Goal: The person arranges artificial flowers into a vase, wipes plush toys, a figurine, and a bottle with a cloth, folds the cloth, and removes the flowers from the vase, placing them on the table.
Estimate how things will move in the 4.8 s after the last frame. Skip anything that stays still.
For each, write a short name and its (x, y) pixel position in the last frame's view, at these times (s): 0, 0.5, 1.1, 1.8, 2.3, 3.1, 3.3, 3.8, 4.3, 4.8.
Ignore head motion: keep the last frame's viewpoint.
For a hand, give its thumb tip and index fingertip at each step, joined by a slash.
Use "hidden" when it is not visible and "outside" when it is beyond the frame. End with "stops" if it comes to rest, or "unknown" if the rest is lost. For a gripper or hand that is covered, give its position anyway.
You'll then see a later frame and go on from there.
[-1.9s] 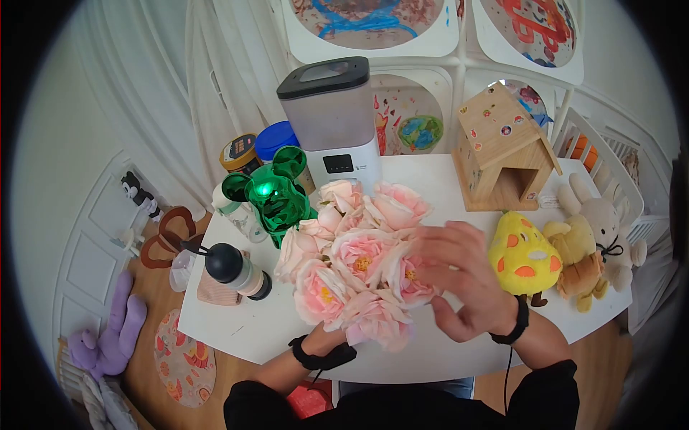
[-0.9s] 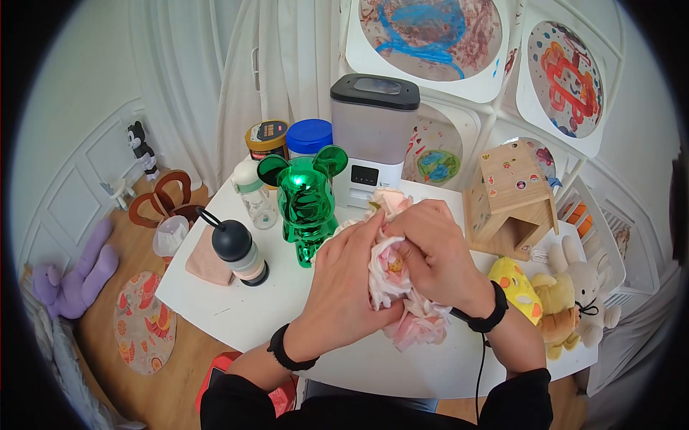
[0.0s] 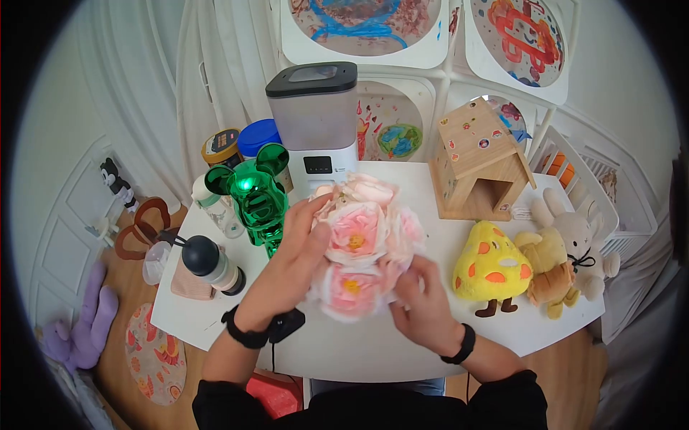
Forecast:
pink artificial flower bouquet: (361, 245) (373, 267) (380, 274) (398, 277) (400, 273) (403, 283) (410, 275) (393, 283) (392, 293) (396, 288)
left hand: (322, 228)/(327, 198) (309, 249)/(316, 238) (339, 244)/(344, 209) (375, 300)/(372, 269) (376, 292)/(369, 290) (366, 284)/(371, 238) (372, 248)/(379, 214) (319, 250)/(309, 210) (345, 279)/(359, 238) (366, 282)/(374, 259)
right hand: (398, 295)/(389, 271) (446, 267)/(447, 229) (421, 294)/(427, 256) (418, 291)/(420, 273) (414, 292)/(415, 278) (424, 242)/(417, 221) (477, 257)/(483, 239) (467, 287)/(476, 272) (431, 295)/(433, 273) (424, 274)/(423, 255)

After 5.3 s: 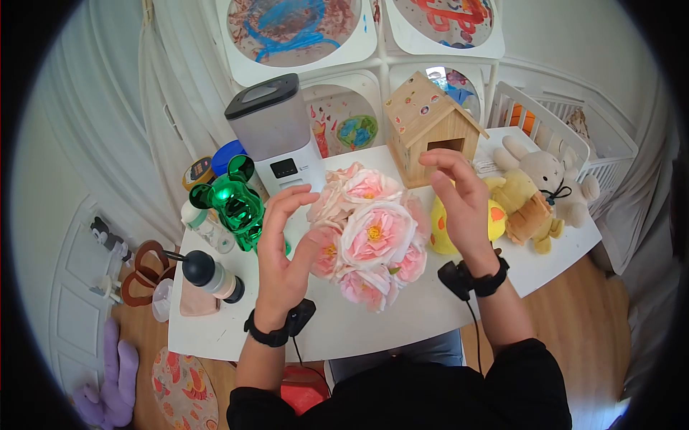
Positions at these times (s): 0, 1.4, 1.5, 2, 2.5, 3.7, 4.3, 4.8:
pink artificial flower bouquet: (368, 234) (400, 225) (401, 222) (395, 221) (391, 224) (377, 222) (388, 220) (385, 217)
left hand: (325, 234)/(317, 196) (371, 223)/(383, 191) (366, 216)/(376, 185) (372, 224)/(372, 188) (375, 237)/(378, 201) (367, 256)/(327, 191) (354, 234)/(337, 207) (350, 243)/(347, 224)
right hand: (428, 181)/(419, 166) (427, 235)/(425, 219) (432, 236)/(433, 218) (436, 261)/(439, 241) (408, 286)/(407, 280) (379, 200)/(379, 193) (426, 213)/(424, 194) (439, 234)/(436, 216)

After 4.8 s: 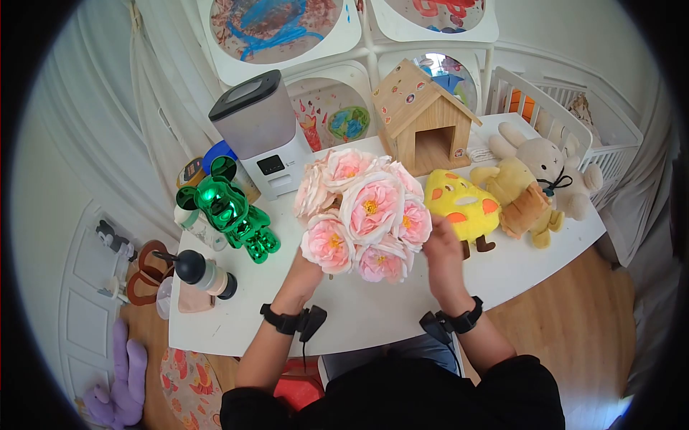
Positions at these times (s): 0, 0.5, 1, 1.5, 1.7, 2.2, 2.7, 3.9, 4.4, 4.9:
pink artificial flower bouquet: (363, 213) (342, 187) (327, 154) (328, 144) (327, 142) (329, 143) (328, 126) (332, 124) (336, 123) (339, 127)
small clear glass vase: hidden (359, 237) (341, 207) (343, 199) (342, 199) (346, 190) (343, 176) (349, 170) (349, 170) (351, 178)
left hand: (328, 240)/(327, 220) (355, 230)/(350, 207) (335, 193)/(330, 170) (345, 182)/(335, 164) (347, 180)/(334, 161) (344, 181)/(338, 164) (348, 162)/(335, 143) (350, 154)/(343, 141) (354, 149)/(342, 140) (357, 162)/(348, 149)
right hand: (420, 230)/(419, 210) (369, 215)/(365, 199) (334, 200)/(345, 166) (331, 164)/(346, 145) (331, 155)/(343, 142) (335, 202)/(360, 177) (340, 225)/(343, 209) (351, 216)/(342, 210) stops

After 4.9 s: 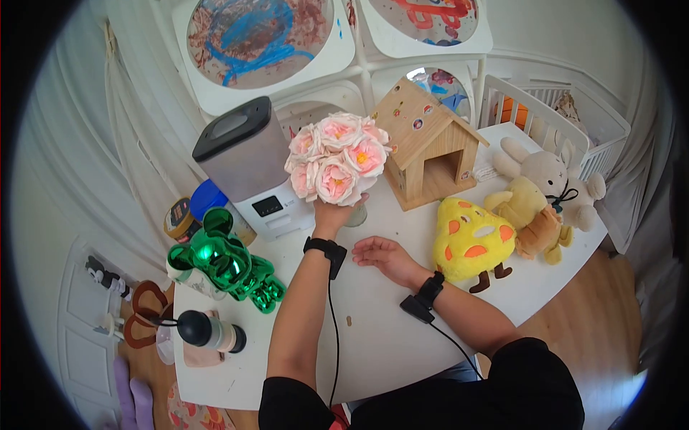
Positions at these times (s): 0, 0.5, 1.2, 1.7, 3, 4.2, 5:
pink artificial flower bouquet: (338, 158) (330, 147) (330, 141) stops
small clear glass vase: (356, 213) (353, 201) (352, 192) (353, 193) (354, 190) stops
left hand: (362, 195)/(349, 181) (363, 181)/(342, 174) (359, 169)/(336, 177) (359, 170)/(336, 183) (359, 180)/(332, 170) (349, 375)/(330, 357) (341, 369)/(328, 355)

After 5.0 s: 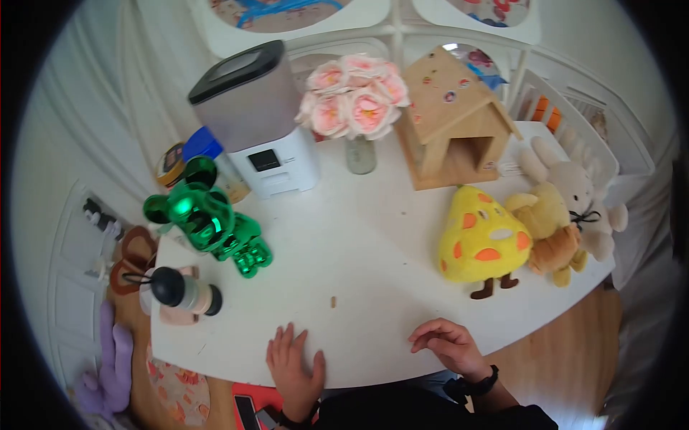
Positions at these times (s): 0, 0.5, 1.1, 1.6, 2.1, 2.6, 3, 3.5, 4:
pink ribbed cloth: (178, 306) (174, 306) (258, 375) (401, 349) (467, 331) (514, 315) (515, 295) (418, 290) (383, 256)
yellow plush toy with orange spots: (482, 236) (482, 236) (482, 236) (482, 236) (482, 236) (470, 246) (403, 289) (383, 333) (380, 335)
left hand: (316, 355)/(304, 337) (189, 334)/(186, 328) (238, 371)/(246, 362) (376, 336)/(379, 318) (444, 261)/(432, 245) (458, 255)/(449, 248) (388, 321)/(361, 281) (395, 309)/(382, 259) (408, 347)/(399, 313)
right hand: (430, 343)/(419, 334) (430, 344)/(420, 334) (430, 342)/(418, 336) (463, 326)/(421, 329) (511, 348)/(489, 325) (550, 341)/(538, 311) (539, 330)/(524, 292) (401, 345)/(405, 283) (393, 271)/(372, 280)

